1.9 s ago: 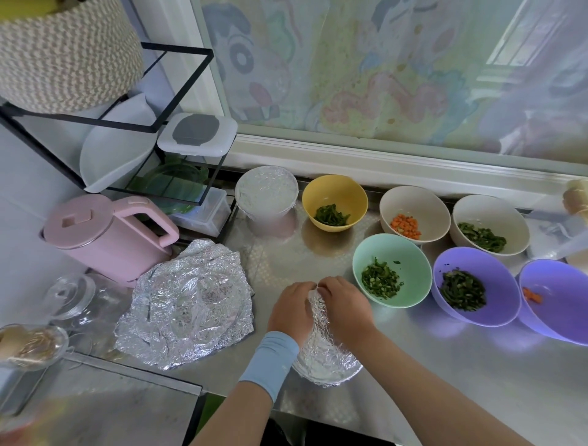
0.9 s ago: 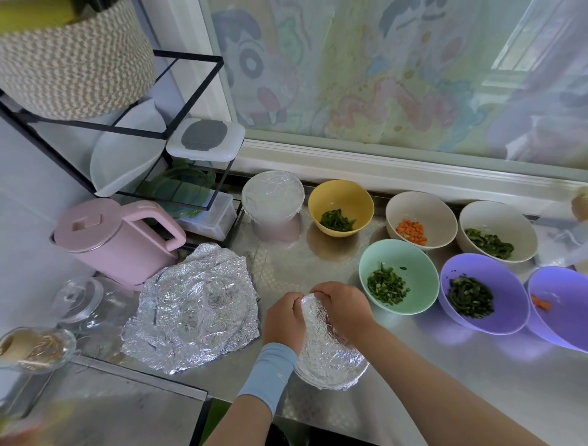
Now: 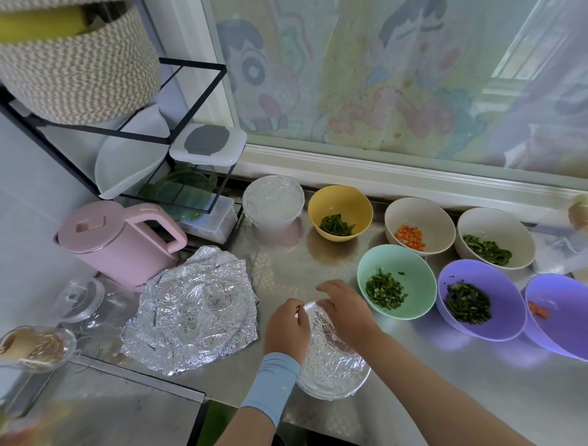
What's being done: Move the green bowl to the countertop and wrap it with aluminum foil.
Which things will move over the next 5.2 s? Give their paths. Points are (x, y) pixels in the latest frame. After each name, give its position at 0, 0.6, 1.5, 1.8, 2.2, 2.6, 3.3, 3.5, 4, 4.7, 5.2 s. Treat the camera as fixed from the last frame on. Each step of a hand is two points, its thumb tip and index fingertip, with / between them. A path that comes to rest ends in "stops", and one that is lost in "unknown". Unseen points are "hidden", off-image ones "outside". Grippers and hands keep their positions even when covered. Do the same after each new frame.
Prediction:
foil-covered green bowl: (331, 352) (330, 353) (332, 350) (334, 348) (333, 349) (323, 342) (322, 345) (321, 345) (318, 343) (311, 339) (310, 334)
left hand: (299, 305)/(303, 301) (299, 301)/(305, 295) (301, 301)/(306, 304) (314, 300)/(317, 294) (310, 297)/(316, 299) (318, 309)/(320, 284) (309, 293)/(322, 297) (280, 304)/(293, 296) (275, 324)/(285, 308) (311, 342)/(297, 314) (295, 334)/(283, 304)
right hand: (320, 300)/(317, 289) (325, 300)/(324, 291) (322, 299)/(318, 294) (328, 297)/(324, 293) (327, 297)/(322, 298) (326, 313)/(330, 286) (350, 312)/(339, 311) (359, 320)/(351, 309) (362, 338)/(347, 324) (314, 325)/(320, 291) (323, 325)/(341, 294)

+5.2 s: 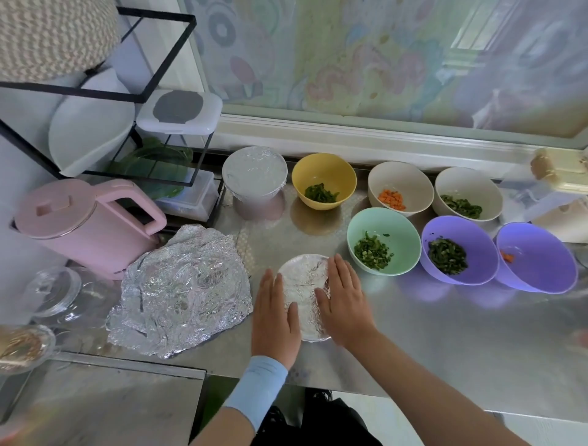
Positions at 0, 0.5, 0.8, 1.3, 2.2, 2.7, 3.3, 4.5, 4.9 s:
foil-covered green bowl: (308, 298) (309, 291) (312, 289) (310, 289) (303, 289) (299, 282) (297, 276) (295, 273) (294, 270)
left hand: (293, 300)/(278, 273) (279, 287)/(274, 271) (312, 274)/(306, 245) (299, 261)/(297, 240) (266, 297)/(269, 284) (248, 293)/(248, 279) (259, 266)/(260, 251) (265, 261)/(261, 241) (260, 270)/(259, 258)
right hand: (320, 288)/(333, 258) (320, 288)/(345, 263) (314, 277)/(316, 248) (322, 271)/(326, 246) (340, 275)/(338, 258) (330, 273)/(339, 250) (326, 265)/(332, 250) (317, 260)/(327, 237) (325, 259)/(331, 247)

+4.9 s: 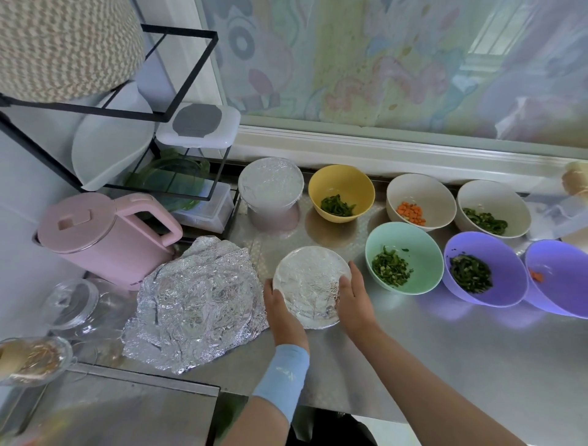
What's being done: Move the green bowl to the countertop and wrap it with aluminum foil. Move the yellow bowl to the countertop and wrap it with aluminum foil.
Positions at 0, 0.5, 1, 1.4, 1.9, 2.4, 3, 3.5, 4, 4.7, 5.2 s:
foil-covered green bowl: (311, 287) (303, 268) (300, 245) (300, 245) (300, 245) (300, 245) (300, 245) (297, 249) (330, 220) (341, 191) (340, 193)
yellow bowl of chopped greens: (341, 193) (341, 193) (341, 193) (343, 194) (352, 180) (336, 277) (330, 340) (328, 347) stops
left hand: (277, 287)/(275, 273) (265, 263)/(280, 266) (282, 200)/(287, 193) (331, 179)/(324, 161) (331, 161)/(329, 133) (326, 247)/(319, 234) (297, 302)/(290, 318) (271, 249)/(268, 248) (301, 221)/(306, 223) (317, 197)/(318, 199) (318, 279)/(319, 283)
right hand: (343, 276)/(349, 263) (334, 262)/(332, 253) (357, 203)/(355, 195) (376, 177)/(374, 160) (393, 168)/(386, 167) (385, 253)/(363, 239) (356, 304)/(344, 292) (309, 259)/(319, 215) (339, 249)/(339, 190) (345, 218)/(354, 201) (331, 298)/(315, 289)

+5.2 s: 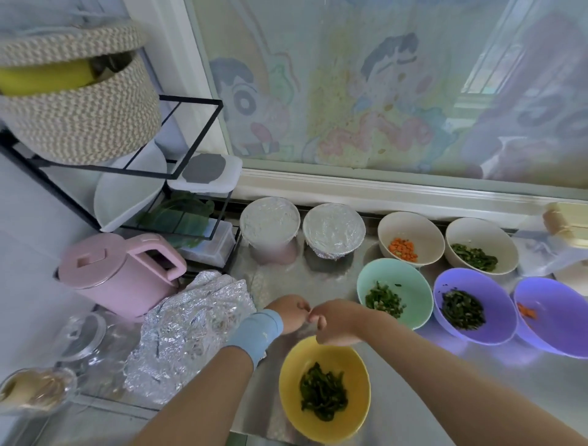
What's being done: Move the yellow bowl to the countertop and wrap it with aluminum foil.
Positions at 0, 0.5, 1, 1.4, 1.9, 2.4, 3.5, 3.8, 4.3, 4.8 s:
yellow bowl of chopped greens: (324, 389) (309, 338) (303, 336) stops
crinkled aluminum foil sheet: (188, 336) (188, 336) (211, 338) (212, 347) (212, 342) (259, 321) (304, 337) (308, 339) (300, 340) (304, 335)
left hand: (311, 314)/(312, 318) (282, 315)/(285, 308) (225, 300)/(223, 280) (197, 341)/(186, 300) (187, 320)/(172, 288) (207, 290)/(210, 277) (297, 318)/(284, 278) (304, 311)/(294, 281) (273, 319)/(275, 299) (270, 329)/(268, 310)
right hand: (322, 333)/(307, 324) (321, 301)/(303, 292) (246, 290)/(238, 271) (227, 299)/(223, 284) (214, 290)/(212, 291) (268, 275)/(275, 278) (322, 309)/(323, 294) (327, 311)/(325, 298) (315, 309)/(318, 286) (317, 317)/(319, 294)

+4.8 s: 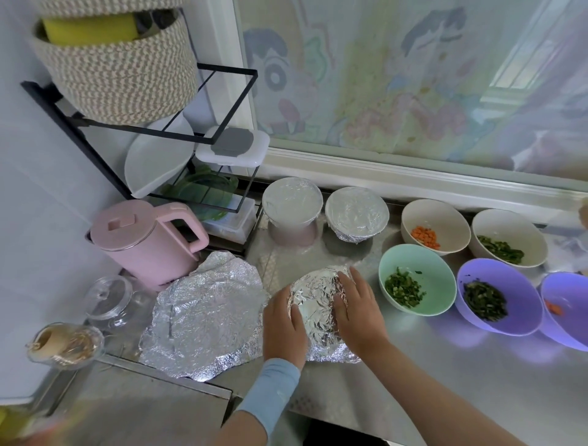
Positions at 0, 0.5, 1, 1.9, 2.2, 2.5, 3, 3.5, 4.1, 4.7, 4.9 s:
left hand: (292, 304)/(290, 286) (306, 304)/(289, 282) (327, 358)/(321, 283) (323, 282)/(325, 263) (289, 286)/(303, 276) (273, 285)/(282, 277) (289, 288)/(298, 279) (319, 275)/(324, 267) (315, 286)/(305, 264) (327, 317)/(325, 287) (329, 353)/(325, 302)
right hand: (339, 296)/(341, 274) (343, 304)/(352, 280) (327, 344)/(346, 293) (342, 281)/(337, 270) (341, 281)/(334, 273) (342, 283)/(339, 265) (353, 285)/(344, 278) (338, 276)/(331, 270) (350, 313)/(360, 291) (349, 313)/(362, 289) (330, 344)/(338, 303)

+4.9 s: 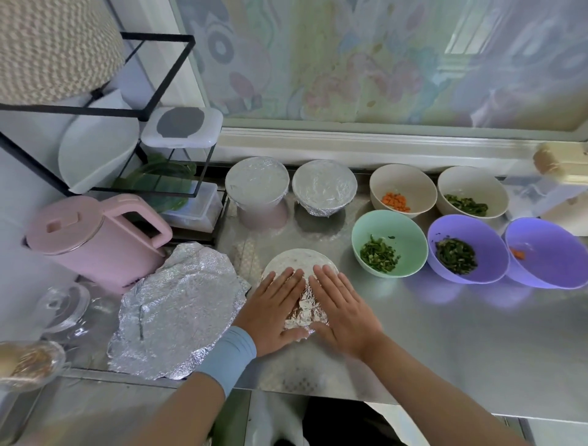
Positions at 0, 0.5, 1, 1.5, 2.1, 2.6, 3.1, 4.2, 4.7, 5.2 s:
yellow bowl of chopped greens: (301, 291) (300, 292) (302, 291) (300, 294) (302, 297) (303, 302) (307, 305) (315, 312) stops
crinkled aluminum foil sheet: (302, 290) (301, 291) (303, 292) (300, 295) (302, 298) (303, 302) (307, 306) (315, 313) stops
left hand: (309, 328)/(301, 278) (309, 333)/(299, 283) (278, 269)/(275, 253) (285, 252)/(291, 248) (293, 250)/(297, 249) (282, 257)/(287, 256) (287, 256)/(292, 257) (287, 274)/(293, 264) (298, 264)/(303, 262) (306, 264)/(309, 264)
right hand: (309, 319)/(313, 277) (309, 330)/(308, 284) (325, 266)/(320, 255) (302, 248)/(298, 249) (306, 251)/(305, 251) (308, 254)/(306, 255) (305, 260)/(303, 261) (310, 266)/(306, 262) (314, 266)/(314, 265) (323, 270)/(318, 269)

